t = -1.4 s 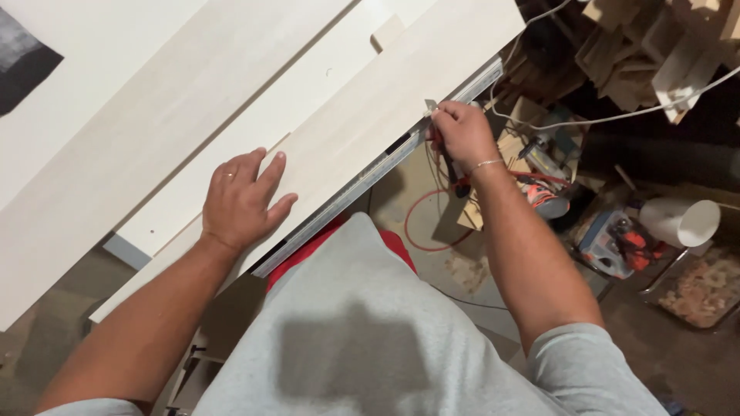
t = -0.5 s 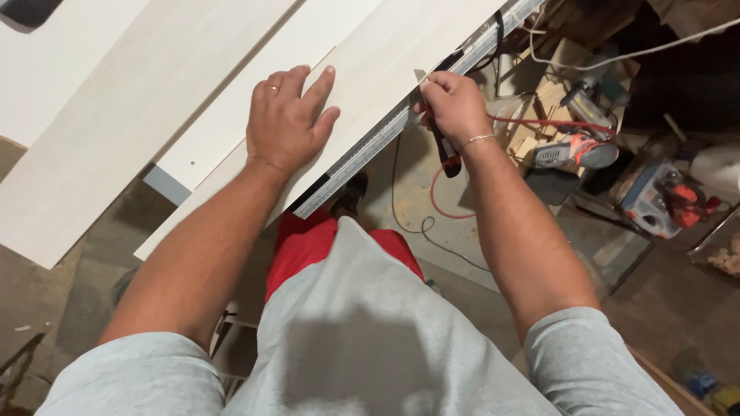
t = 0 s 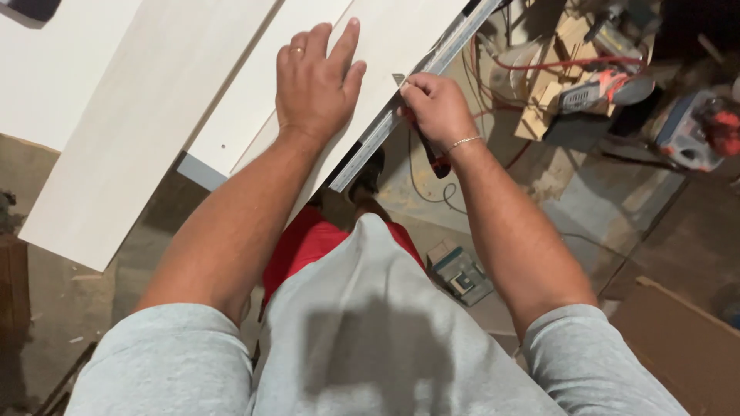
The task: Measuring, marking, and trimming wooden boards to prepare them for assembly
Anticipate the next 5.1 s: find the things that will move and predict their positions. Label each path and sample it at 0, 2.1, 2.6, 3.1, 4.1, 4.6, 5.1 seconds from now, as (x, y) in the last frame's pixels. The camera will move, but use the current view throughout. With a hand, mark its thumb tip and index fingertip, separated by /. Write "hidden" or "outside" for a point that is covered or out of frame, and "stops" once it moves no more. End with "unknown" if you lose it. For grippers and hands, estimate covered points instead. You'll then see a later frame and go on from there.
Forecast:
red and black utility knife: (423, 129) (308, 259) (275, 299) (343, 274) outside outside outside
right hand: (405, 90)/(406, 108) (290, 236)/(289, 240) (250, 286)/(248, 283) (334, 272)/(332, 259) outside outside outside

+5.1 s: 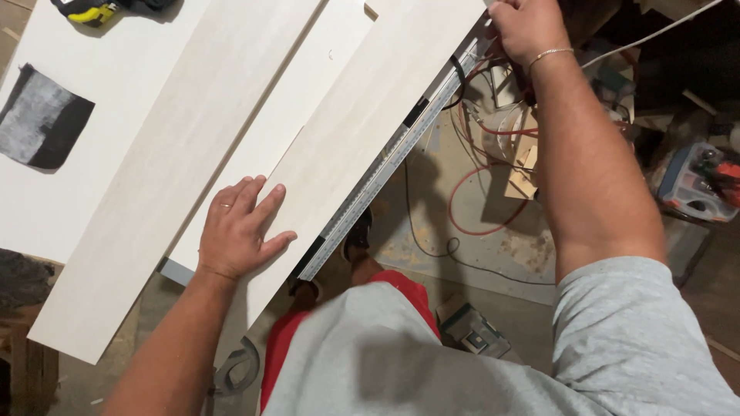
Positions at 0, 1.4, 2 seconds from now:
red and black utility knife: (509, 46) (392, 202) (330, 263)
right hand: (493, 6)/(496, 19) (375, 168)/(373, 185) (317, 243)/(320, 258)

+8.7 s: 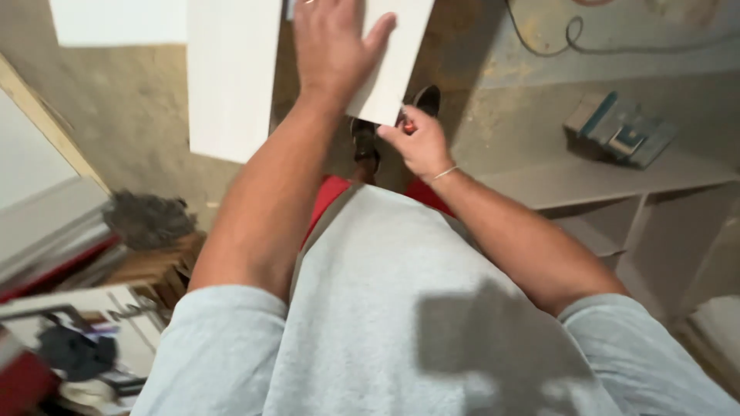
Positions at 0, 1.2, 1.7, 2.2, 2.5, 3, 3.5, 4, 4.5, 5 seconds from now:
red and black utility knife: (408, 125) (414, 139) (575, 168) outside outside outside outside outside hidden outside
long pale wooden board: (391, 46) (391, 46) (391, 46) (391, 46) (391, 46) (391, 46) outside outside outside outside
right hand: (382, 127)/(389, 121) (410, 144)/(418, 135) (564, 163)/(566, 174) outside/(689, 7) outside outside outside outside unknown

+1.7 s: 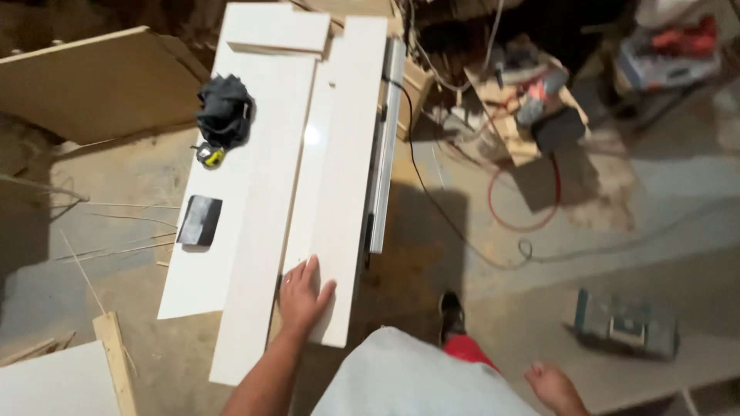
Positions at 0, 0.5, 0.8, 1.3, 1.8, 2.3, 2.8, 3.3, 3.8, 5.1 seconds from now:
red and black utility knife: (538, 372) (536, 237) (476, 189) (434, 125) (390, 84) (365, 65) (351, 55) (403, 81) (329, 32) (334, 72)
long pale wooden board: (347, 173) (347, 173) (347, 173) (347, 173) (346, 158) (335, 154) (325, 151) (301, 136) (191, 33) (355, 165)
left hand: (333, 281)/(314, 257) (361, 234)/(324, 218) (364, 206)/(328, 182) (363, 196)/(331, 163) (358, 188)/(329, 159) (339, 186)/(322, 166) (326, 175)/(318, 170) (301, 145)/(293, 151) (204, 6)/(202, 26) (311, 327)/(329, 324)
right hand: (525, 368)/(533, 379) (524, 242)/(540, 246) (466, 193)/(477, 198) (410, 123)/(422, 129) (368, 82)/(371, 89) (346, 72)/(341, 73) (336, 62)/(328, 61) (382, 85)/(385, 93) (317, 52)/(293, 40) (339, 83)/(345, 74)

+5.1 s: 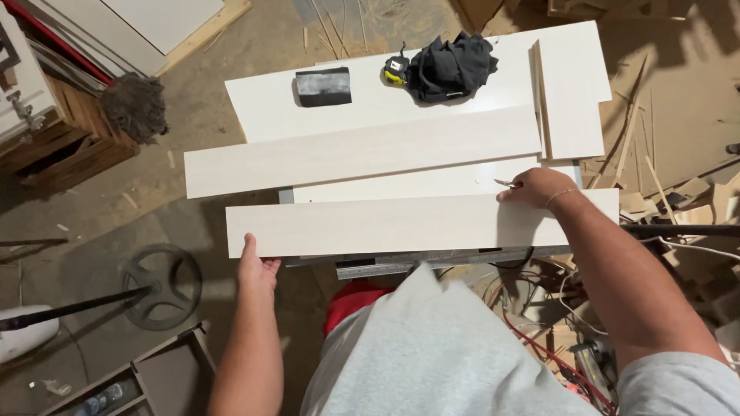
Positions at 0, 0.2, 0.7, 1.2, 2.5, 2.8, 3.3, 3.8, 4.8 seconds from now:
red and black utility knife: (516, 185) (516, 182) (509, 182) (472, 263) (593, 269) (598, 261) (589, 260) (593, 260) (596, 261)
left hand: (246, 229)/(258, 240) (250, 233)/(262, 245) (254, 235)/(264, 248) (238, 217)/(215, 220) (564, 225)/(571, 197) stops
right hand: (503, 195)/(518, 196) (501, 193)/(517, 197) (500, 195)/(513, 195) (454, 255)/(456, 270) (601, 244)/(589, 246) (600, 242)/(589, 244) (590, 243)/(581, 243) (594, 244)/(586, 245) (597, 247)/(590, 249)

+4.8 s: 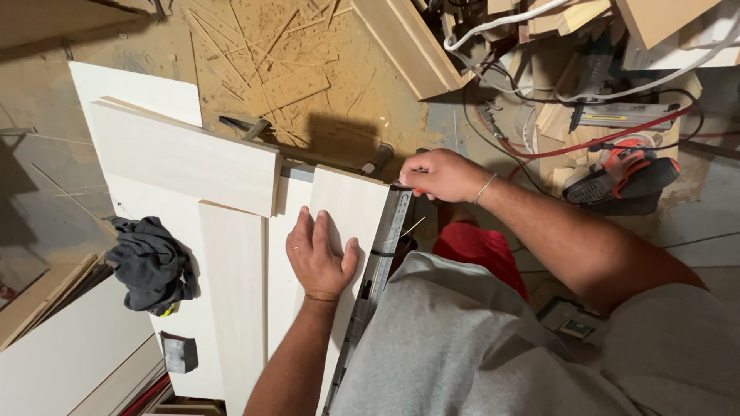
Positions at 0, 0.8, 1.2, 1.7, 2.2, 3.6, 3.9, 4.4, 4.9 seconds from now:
red and black utility knife: (425, 192) (428, 195) (428, 197) (436, 183) (437, 171) (430, 210) (435, 187) (428, 194) (427, 222)
right hand: (407, 181)/(407, 189) (411, 182)/(410, 191) (410, 185)/(409, 195) (408, 168)/(413, 158) (414, 171)/(409, 168) (409, 188)/(404, 182) (405, 178)/(406, 175) (400, 186)/(401, 184) (402, 187)/(399, 196)

